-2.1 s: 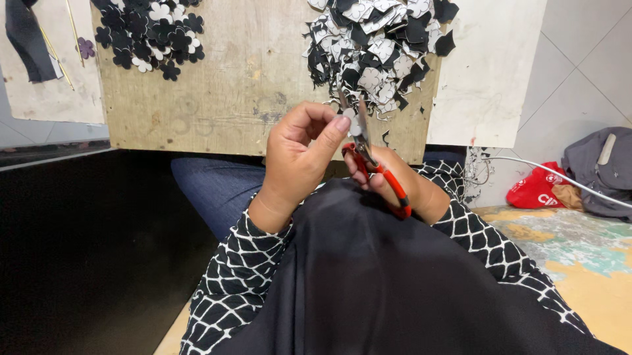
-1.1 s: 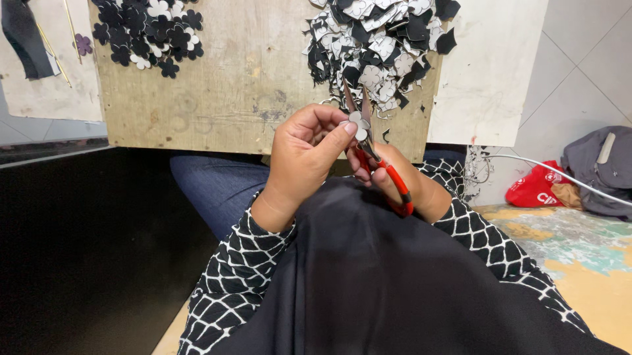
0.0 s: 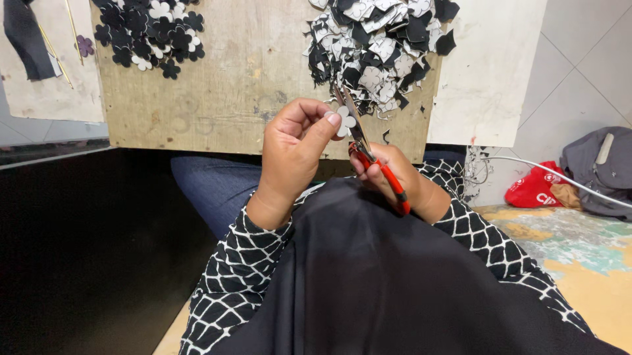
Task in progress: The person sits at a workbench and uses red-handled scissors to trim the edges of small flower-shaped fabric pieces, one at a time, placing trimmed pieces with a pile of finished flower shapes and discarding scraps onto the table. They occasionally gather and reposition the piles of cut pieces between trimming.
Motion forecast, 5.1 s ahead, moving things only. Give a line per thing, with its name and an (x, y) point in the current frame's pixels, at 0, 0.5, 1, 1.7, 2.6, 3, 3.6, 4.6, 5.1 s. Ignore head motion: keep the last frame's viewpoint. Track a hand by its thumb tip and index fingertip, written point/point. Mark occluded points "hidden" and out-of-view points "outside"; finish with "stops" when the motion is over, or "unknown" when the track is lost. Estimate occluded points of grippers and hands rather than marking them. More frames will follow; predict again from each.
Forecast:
red-handled scissors: (367, 154) (366, 153) (366, 137) (390, 116) (426, 100) (425, 99) (423, 100) (436, 61) (422, 51)
small white fabric flower: (343, 121) (340, 120) (320, 101) hidden hidden hidden hidden hidden hidden
handful of fabric trimmings: hidden hidden hidden hidden hidden hidden (325, 77) (316, 88) (315, 94)
left hand: (331, 116)/(333, 115) (330, 118)/(330, 117) (313, 101)/(312, 94) (282, 93)/(216, 56) (361, 140)/(334, 65) (350, 88)/(340, 55) (340, 88)/(315, 43) (324, 84)/(319, 78) (304, 98)/(294, 71)
right hand: (372, 170)/(361, 174) (371, 168)/(362, 175) (363, 150)/(364, 157) (380, 131)/(374, 135) (402, 104)/(396, 113) (401, 103)/(397, 111) (398, 102)/(395, 109) (411, 65)/(432, 70) (408, 79)/(435, 56)

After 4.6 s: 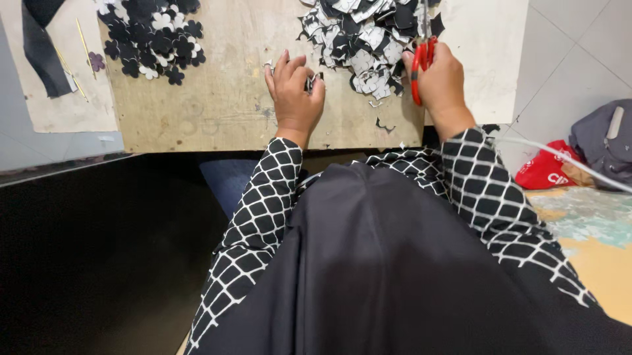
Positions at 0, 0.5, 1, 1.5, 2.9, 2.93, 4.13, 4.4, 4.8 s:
red-handled scissors: (426, 44) (411, 37) stops
black-and-white fabric square: hidden (292, 69) (292, 69) (268, 62) (246, 60) (245, 60) (267, 58) (270, 58) (310, 57)
handful of fabric trimmings: (312, 82) (312, 87) (295, 92) (295, 91) (288, 98) (286, 99) (434, 80) (556, 105) hidden
left hand: (319, 77)/(314, 72) (301, 92)/(290, 67) (275, 76)/(277, 64) (268, 62)/(263, 59) (245, 66)/(246, 47) (245, 64)/(246, 47) (260, 65)/(253, 47) (259, 64)/(254, 49) (300, 65)/(291, 50)
right hand: (401, 51)/(422, 54) (400, 65)/(425, 40) (305, 118)/(301, 87) (305, 123)/(310, 83) (277, 122)/(276, 75) (275, 120)/(274, 79) (437, 47)/(435, 52) (593, 73)/(578, 82) outside

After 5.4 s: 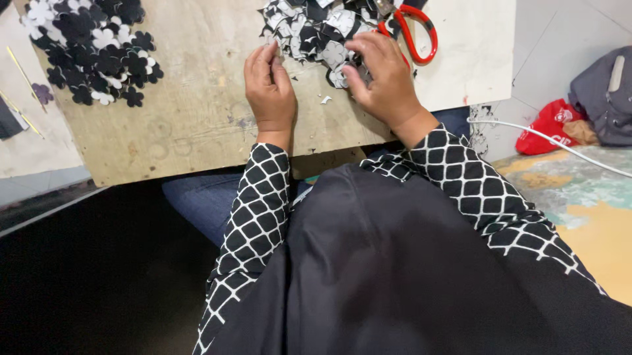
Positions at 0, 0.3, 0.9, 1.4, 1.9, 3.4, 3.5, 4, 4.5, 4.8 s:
left hand: (274, 58)/(274, 42) (271, 55)/(271, 45) (271, 58)/(267, 39) (268, 56)/(263, 39) (269, 59)/(264, 40) (318, 76)/(280, 44) (315, 70)/(280, 41) (293, 56)/(270, 41) (282, 62)/(265, 34) (280, 56)/(266, 33)
right hand: (344, 70)/(350, 42) (313, 84)/(308, 73) (302, 53)/(301, 23) (288, 24)/(289, 13) (312, 0)/outside (556, 77)/(589, 50) (522, 81)/(544, 52) (311, 89)/(307, 76) (292, 44)/(295, 38) (287, 36)/(291, 31)

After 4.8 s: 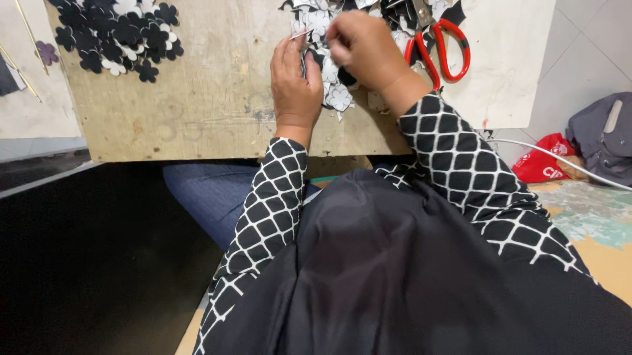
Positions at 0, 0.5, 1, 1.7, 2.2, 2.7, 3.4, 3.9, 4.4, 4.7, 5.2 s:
red-handled scissors: (428, 30) (428, 30) (428, 30) (428, 30) (428, 30) (428, 30) (428, 30) (428, 30) (428, 30) (428, 30) (449, 14)
thin fabric offcut: hidden hidden hidden hidden (326, 38) (335, 35) (413, 38) (577, 159) hidden hidden hidden
left hand: (310, 52)/(301, 25) (310, 51)/(299, 23) (308, 55)/(296, 19) (308, 62)/(298, 20) (312, 54)/(305, 32) (304, 59)/(303, 31) (343, 65)/(308, 27) (337, 60)/(307, 29) stops
right hand: (324, 32)/(328, 28) (304, 37)/(300, 14) (342, 11)/(345, 12) (314, 37)/(327, 32) (329, 44)/(328, 49) (323, 45)/(327, 31) (405, 45)/(403, 43) (570, 164)/(596, 142) (411, 150)/(413, 141) (436, 121)/(438, 112) (445, 84)/(451, 80)

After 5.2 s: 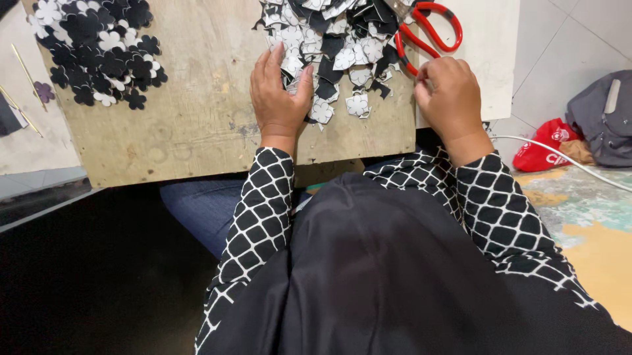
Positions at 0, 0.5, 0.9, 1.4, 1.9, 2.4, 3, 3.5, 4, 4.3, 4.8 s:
small clump of fabric trimmings: hidden (360, 97) (360, 110) (369, 107) (363, 108) (370, 108) (365, 108) (373, 112) (393, 111) hidden hidden
right hand: (420, 83)/(424, 79) (340, 111)/(360, 83) (353, 117)/(363, 107) (347, 114)/(370, 87) (340, 119)/(358, 84) (350, 109)/(378, 71) (354, 128)/(355, 115) (384, 140)/(369, 122) (398, 128)/(392, 121) (480, 176)/(473, 172) (413, 119)/(403, 99)

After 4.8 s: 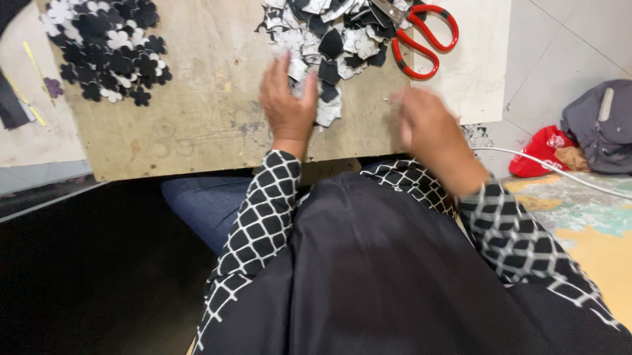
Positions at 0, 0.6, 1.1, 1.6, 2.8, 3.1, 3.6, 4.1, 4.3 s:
red-handled scissors: (405, 22) (404, 32) (410, 63) (351, 157) (349, 163) (351, 168) stops
white fabric piece with flower outline: hidden (275, 55) (293, 73) (296, 111) (300, 117) (305, 121) (306, 121) (304, 123) (304, 127)
left hand: (314, 74)/(286, 50) (281, 68)/(276, 55) (286, 78)/(286, 69) (293, 123)/(283, 109) (293, 128)/(285, 116) (304, 132)/(291, 124) (306, 133)/(293, 128) (302, 135)/(292, 129) (299, 138)/(291, 132)
right hand: (406, 120)/(397, 100) (407, 59)/(421, 31) (391, 85)/(393, 62) (353, 190)/(329, 147) (357, 191)/(328, 167) (356, 195)/(332, 168) (357, 194)/(346, 184) (359, 191)/(353, 193) (358, 193)/(353, 194)

